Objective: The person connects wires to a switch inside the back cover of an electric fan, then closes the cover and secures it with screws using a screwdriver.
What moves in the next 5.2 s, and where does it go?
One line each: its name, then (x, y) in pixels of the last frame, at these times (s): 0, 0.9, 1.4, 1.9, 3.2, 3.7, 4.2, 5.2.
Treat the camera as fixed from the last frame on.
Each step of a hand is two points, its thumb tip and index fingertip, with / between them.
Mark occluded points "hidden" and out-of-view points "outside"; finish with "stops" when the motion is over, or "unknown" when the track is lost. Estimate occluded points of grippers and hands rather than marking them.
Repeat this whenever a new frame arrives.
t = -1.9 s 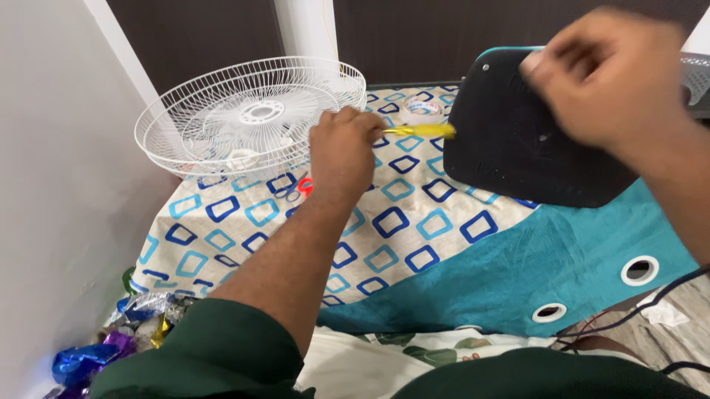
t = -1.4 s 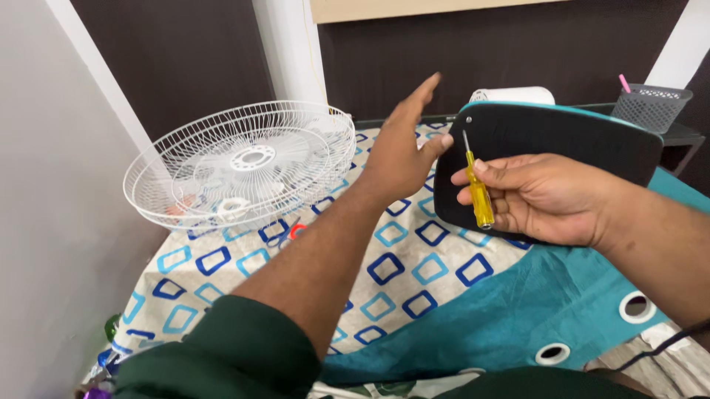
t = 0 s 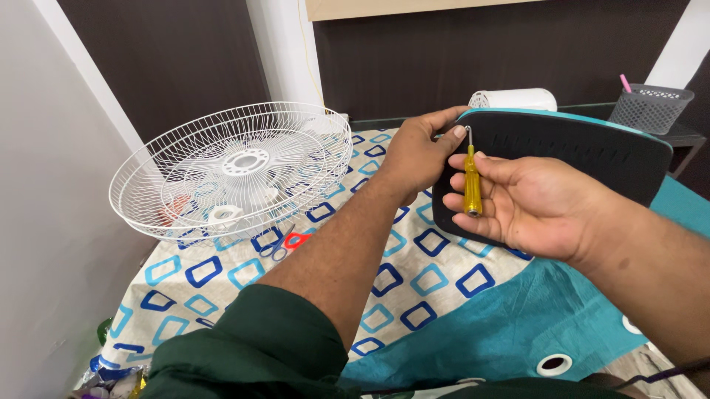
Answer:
yellow-handled screwdriver: (473, 177) (479, 170) (479, 171) (475, 171) (475, 164) (472, 184) (401, 234) (380, 232)
left hand: (464, 130)/(474, 112) (465, 131)/(468, 111) (460, 131)/(469, 110) (460, 129)/(471, 108) (461, 142)/(472, 105) (437, 160)/(434, 109) (323, 237)/(323, 229) (331, 239)/(330, 238)
right hand: (482, 153)/(455, 164) (481, 148)/(471, 163) (474, 144)/(460, 151) (477, 148)/(462, 162) (478, 140)/(462, 155) (476, 157)/(463, 183) (392, 255)/(405, 247) (376, 256)/(377, 244)

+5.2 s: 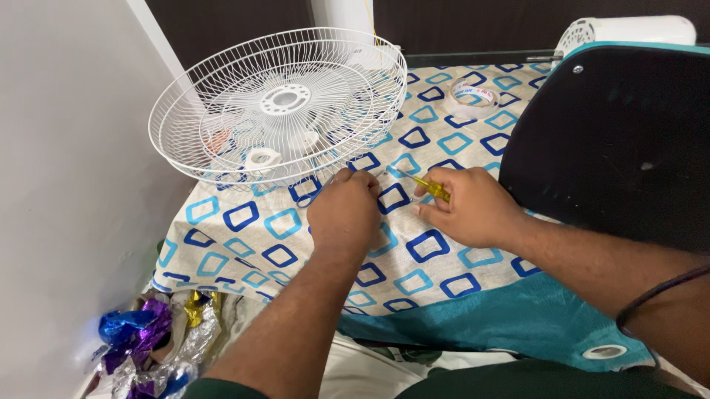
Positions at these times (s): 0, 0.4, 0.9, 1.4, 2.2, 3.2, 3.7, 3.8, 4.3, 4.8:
yellow-handled screwdriver: (428, 186) (438, 196) (658, 236) outside (614, 331) (510, 234) (508, 235) (510, 235) (511, 234) (512, 223)
left hand: (371, 188)/(371, 186) (384, 186)/(381, 184) (510, 198)/(493, 157) (507, 190)/(495, 145) (516, 189)/(498, 179) (500, 184)/(496, 168) stops
right hand: (420, 212)/(422, 198) (438, 214)/(428, 207) (633, 252)/(622, 255) outside (597, 347)/(621, 370) (516, 213)/(497, 226) (516, 218)/(496, 227) (518, 217)/(495, 226) (519, 214)/(496, 224) (514, 200)/(505, 216)

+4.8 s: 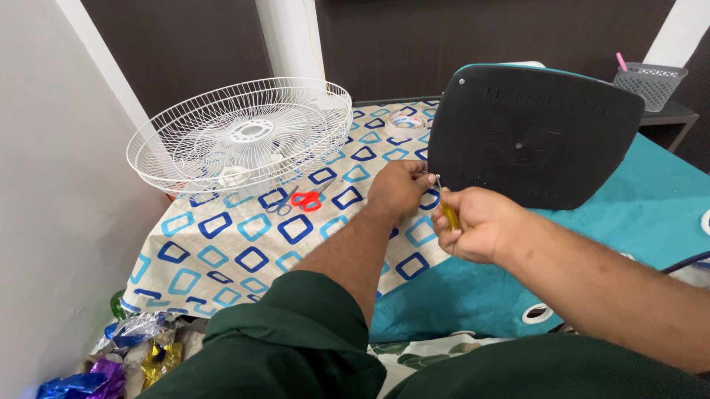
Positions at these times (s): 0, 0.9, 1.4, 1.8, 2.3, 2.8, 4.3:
yellow-handled screwdriver: (448, 208) (445, 206) (445, 205) (445, 200) (441, 197) (441, 205) (427, 201)
left hand: (433, 178)/(429, 171) (433, 178)/(432, 172) (431, 180)/(430, 173) (431, 177)/(432, 169) (432, 178)/(432, 170) (431, 177)/(432, 174) (363, 202)/(366, 199)
right hand: (447, 191)/(441, 202) (443, 188)/(441, 198) (445, 189)/(439, 201) (442, 186)/(439, 196) (446, 192)/(436, 197) (440, 185)/(435, 191) (414, 226)/(430, 222)

